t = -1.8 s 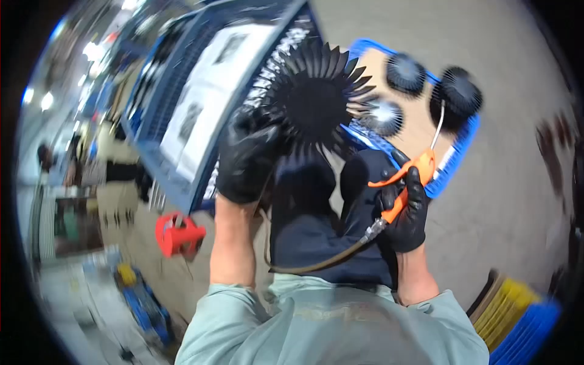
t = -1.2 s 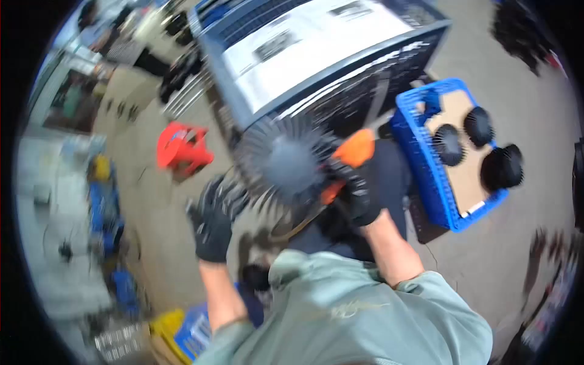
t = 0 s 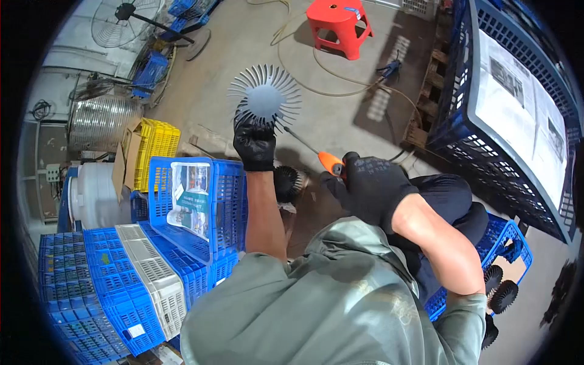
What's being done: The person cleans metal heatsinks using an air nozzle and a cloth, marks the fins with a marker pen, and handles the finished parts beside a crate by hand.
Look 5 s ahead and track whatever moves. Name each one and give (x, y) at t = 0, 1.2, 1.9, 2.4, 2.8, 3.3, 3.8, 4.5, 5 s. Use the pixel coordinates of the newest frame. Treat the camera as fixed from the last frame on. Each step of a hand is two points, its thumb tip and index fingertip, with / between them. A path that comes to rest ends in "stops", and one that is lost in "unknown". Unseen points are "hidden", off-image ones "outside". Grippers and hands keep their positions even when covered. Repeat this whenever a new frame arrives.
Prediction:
black round finned heatsink: (265, 99) (302, 107) (306, 110) (308, 110) (306, 103) (315, 109) (339, 102) (465, 208) (502, 213)
orange air blow gun with hose: (331, 163) (331, 152) (363, 138) (369, 137) (369, 172) (382, 143) (398, 169) (438, 323) (514, 249)
left hand: (246, 125)/(246, 102) (290, 122)/(287, 109) (294, 125)/(295, 108) (280, 123)/(288, 106) (287, 118)/(287, 99) (291, 121)/(296, 104) (310, 111)/(318, 92) (443, 197)/(451, 190) (471, 227)/(496, 229)
right hand: (331, 179)/(354, 174) (327, 167)/(350, 171) (357, 153)/(371, 159) (361, 150)/(380, 158) (363, 189)/(382, 192) (377, 159)/(388, 165) (389, 185)/(397, 186) (447, 326)/(441, 314) (513, 256)/(514, 230)

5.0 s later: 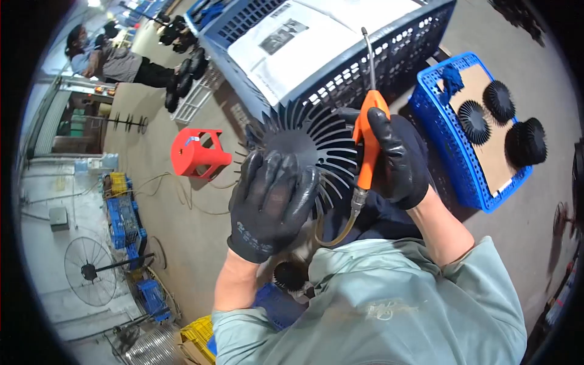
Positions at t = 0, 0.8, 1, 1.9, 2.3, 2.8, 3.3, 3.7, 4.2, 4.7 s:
black round finned heatsink: (297, 155) (222, 179) (173, 210) (184, 225) (197, 217) (196, 216) (197, 218) (198, 217) (197, 209) (193, 207)
orange air blow gun with hose: (371, 126) (319, 104) (240, 159) (240, 234) (221, 231) (236, 208) (237, 205) (238, 204) (240, 224) (266, 210)
left hand: (296, 197)/(306, 170) (206, 213)/(202, 191) (175, 233)/(163, 221) (188, 244)/(174, 232) (201, 235)/(188, 224) (197, 235)/(185, 224) (196, 236)/(186, 226) (197, 237)/(185, 226) (196, 230)/(184, 219) (191, 228)/(182, 216)
right hand: (374, 133)/(350, 122) (297, 133)/(295, 124) (219, 203)/(226, 194) (236, 252)/(237, 247) (219, 251)/(221, 246) (233, 232)/(233, 226) (243, 225)/(230, 223) (240, 225)/(230, 221) (246, 249)/(238, 242) (248, 233)/(275, 232)

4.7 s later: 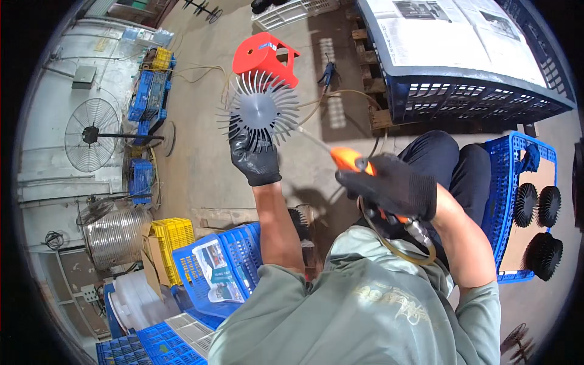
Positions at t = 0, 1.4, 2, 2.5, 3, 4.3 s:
black round finned heatsink: (258, 110) (439, 165) (444, 159) (452, 161) (450, 162) (456, 162)
orange air blow gun with hose: (353, 162) (476, 259) stops
blue cloth: (530, 159) (530, 159) (522, 154) (466, 155) (471, 160) (483, 170)
left hand: (242, 134)/(237, 114) (414, 161)/(428, 155) (418, 154)/(433, 150) (435, 154)/(443, 153) (429, 156)/(437, 152) (437, 157)/(444, 155)
right hand: (342, 182)/(360, 194) (520, 181)/(522, 174) (523, 151)/(527, 145) (477, 181)/(479, 168) (480, 183)/(480, 169) (495, 187)/(497, 169)

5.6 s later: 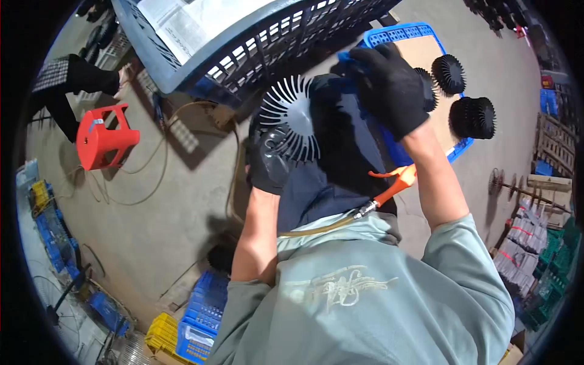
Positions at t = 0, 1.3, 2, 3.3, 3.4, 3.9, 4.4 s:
black round finned heatsink: (299, 119) (289, 115) (188, 178) (130, 242) (128, 240) (118, 241) (116, 242)
orange air blow gun with hose: (401, 181) (401, 181) (368, 146) (162, 269) (162, 264) (180, 249) (181, 245)
blue cloth: (348, 62) (396, 49) stops
left hand: (276, 131)/(281, 122) (273, 135)/(273, 121) (182, 215)/(167, 189) (139, 265)/(121, 253) (137, 265)/(120, 252) (128, 267)/(112, 254) (126, 267)/(110, 256)
right hand: (360, 72)/(355, 54) (420, 179)/(409, 184) (374, 159)/(332, 142) (174, 290)/(170, 272) (173, 291)/(173, 268) (187, 275)/(198, 256) (185, 269)/(193, 246)

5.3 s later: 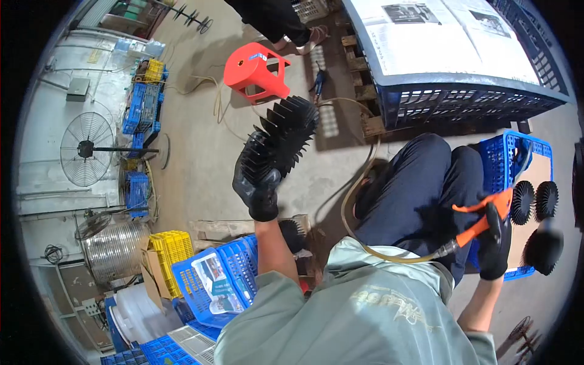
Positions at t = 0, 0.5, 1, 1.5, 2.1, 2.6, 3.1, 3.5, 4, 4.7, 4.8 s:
black round finned heatsink: (281, 137) (335, 151) (405, 201) (442, 191) (417, 186) (439, 197) (440, 205) (440, 207) (435, 208) (441, 201) (441, 202)
orange air blow gun with hose: (491, 210) (478, 244) (503, 235) stops
white marker pen: (511, 269) (511, 269) (511, 269) (511, 269) (511, 269) (507, 272) (518, 203) (470, 136) (478, 179) (478, 246) (479, 243)
left hand: (276, 167)/(252, 142) (316, 175)/(304, 148) (376, 205)/(391, 178) (397, 139)/(424, 140) (406, 126)/(423, 148) (424, 144)/(432, 156) (442, 150)/(447, 156) (443, 157)/(448, 163) (437, 158)/(440, 164) stops
right hand: (488, 225)/(485, 206) (482, 233)/(491, 243) (423, 237)/(433, 194) (439, 225)/(458, 202) (504, 245)/(509, 238) (505, 265)/(502, 268) (515, 210)/(522, 193) (467, 152)/(465, 132) (528, 157)/(531, 140) (473, 234)/(479, 226) (473, 232)/(479, 226)

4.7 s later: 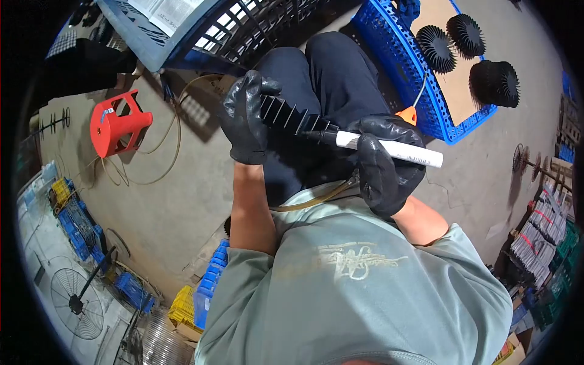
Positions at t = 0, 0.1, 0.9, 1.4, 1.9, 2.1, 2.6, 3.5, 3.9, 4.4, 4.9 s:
right hand: (358, 141)/(360, 126) (356, 140)/(359, 126) (356, 140)/(357, 131) (351, 140)/(361, 122) (349, 144)/(360, 127) (346, 143)/(356, 127) (347, 143)/(355, 131) (362, 140)/(372, 126) (363, 139)/(374, 121) (365, 136)/(374, 122) (369, 133)/(378, 118)

